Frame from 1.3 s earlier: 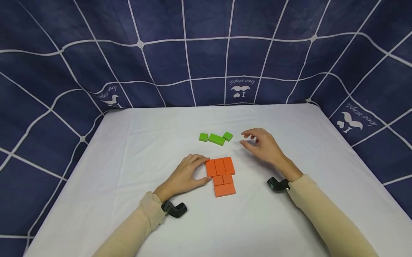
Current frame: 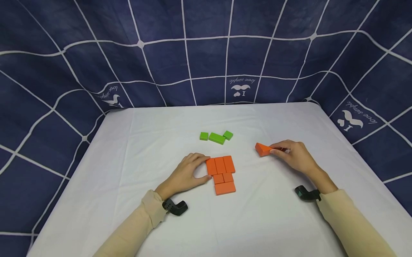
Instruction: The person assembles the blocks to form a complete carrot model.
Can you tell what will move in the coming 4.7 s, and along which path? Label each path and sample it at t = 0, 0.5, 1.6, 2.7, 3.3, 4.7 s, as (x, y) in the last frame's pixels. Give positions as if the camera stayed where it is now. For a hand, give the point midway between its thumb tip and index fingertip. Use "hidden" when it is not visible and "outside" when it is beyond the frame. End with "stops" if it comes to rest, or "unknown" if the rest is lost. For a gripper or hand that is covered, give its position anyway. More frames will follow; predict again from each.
orange triangular block: (262, 149) (247, 165) (227, 195) stops
right hand: (271, 151) (257, 167) (232, 195) (235, 189) (226, 148) (219, 146)

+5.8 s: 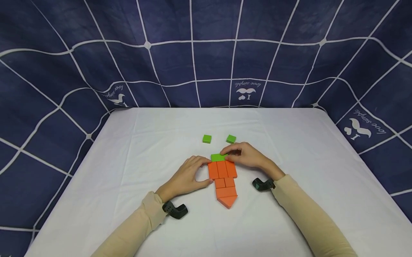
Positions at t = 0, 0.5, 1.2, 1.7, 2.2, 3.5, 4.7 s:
small green square block: (231, 138) (231, 138) (231, 139) (227, 146) (228, 149) stops
right hand: (222, 158) (226, 149) (232, 141) (230, 147) (230, 152) (229, 153) (207, 138)

